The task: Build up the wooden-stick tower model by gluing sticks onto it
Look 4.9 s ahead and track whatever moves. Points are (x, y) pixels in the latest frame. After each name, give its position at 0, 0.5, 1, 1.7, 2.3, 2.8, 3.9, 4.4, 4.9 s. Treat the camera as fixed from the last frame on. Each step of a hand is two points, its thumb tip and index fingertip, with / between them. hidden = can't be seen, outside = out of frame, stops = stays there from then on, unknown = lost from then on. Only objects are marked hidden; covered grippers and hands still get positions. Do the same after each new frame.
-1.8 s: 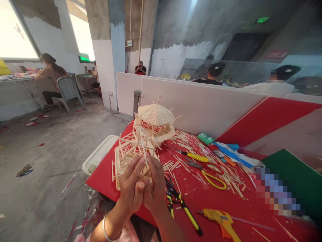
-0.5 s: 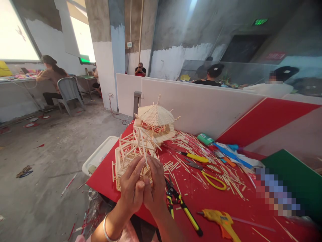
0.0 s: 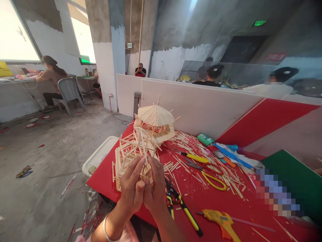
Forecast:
yellow hot glue gun: (221, 220) (221, 220) (221, 220) (221, 220) (221, 220) (221, 220) (222, 218) (236, 196) hidden
left hand: (141, 184)/(143, 159) (141, 183)/(145, 161) (141, 184)/(146, 161) (141, 183)/(145, 160) (140, 183)/(145, 161) (140, 183)/(142, 161) (130, 182)/(131, 180) (128, 174)/(122, 164) (132, 179)/(125, 162)
right hand: (147, 176)/(149, 159) (148, 176)/(148, 159) (147, 176)/(148, 160) (147, 176)/(147, 160) (147, 177)/(147, 160) (146, 177)/(150, 160) (224, 227)/(229, 229) (227, 208)/(229, 201) unknown

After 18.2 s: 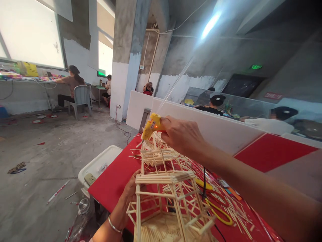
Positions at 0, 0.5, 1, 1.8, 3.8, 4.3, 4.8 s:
open-frame wooden-stick tower model: hidden hidden (164, 196) (132, 168) hidden (131, 172) (135, 178)
yellow hot glue gun: (153, 125) (154, 125) (156, 124) (191, 132) (190, 148) (193, 148) (201, 145)
right hand: (165, 130)/(162, 123) (166, 131)/(163, 124) (167, 131)/(165, 123) (200, 142)/(196, 131) (202, 154)/(201, 149) (205, 154)/(202, 147) (208, 154)/(208, 143)

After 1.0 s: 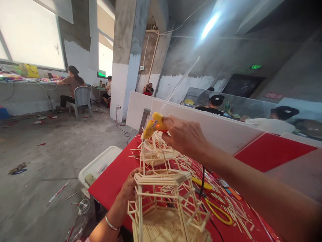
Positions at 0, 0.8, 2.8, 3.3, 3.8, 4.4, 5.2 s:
open-frame wooden-stick tower model: (163, 195) (131, 168) hidden (130, 172) (134, 178) (151, 182) (147, 181)
yellow hot glue gun: (154, 124) (188, 132) (188, 147) (190, 147) (199, 144) (216, 138) (204, 143)
left hand: (144, 178)/(141, 173) (136, 155)/(135, 155) unknown
right hand: (166, 130)/(164, 123) (197, 142)/(194, 130) (200, 153)/(199, 148) (203, 153)/(200, 147) (206, 153)/(206, 143) (210, 148)/(221, 151) (199, 152)/(208, 144)

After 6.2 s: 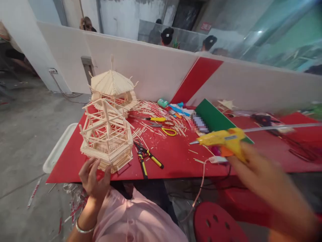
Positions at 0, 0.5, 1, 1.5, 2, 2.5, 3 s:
yellow hot glue gun: (226, 141) (174, 143) (176, 147) stops
left hand: (109, 164)/(100, 161) (117, 165)/(113, 163) (117, 168)/(116, 167) (111, 168)/(115, 164) (112, 170)/(112, 167) (120, 177)/(126, 175) (130, 163)/(127, 167)
right hand: (220, 152)/(223, 153) (176, 147)/(178, 145) (150, 157)/(148, 150) (132, 163)/(128, 148) (145, 143)/(143, 142) (147, 139)/(146, 140) (131, 155)/(118, 153)

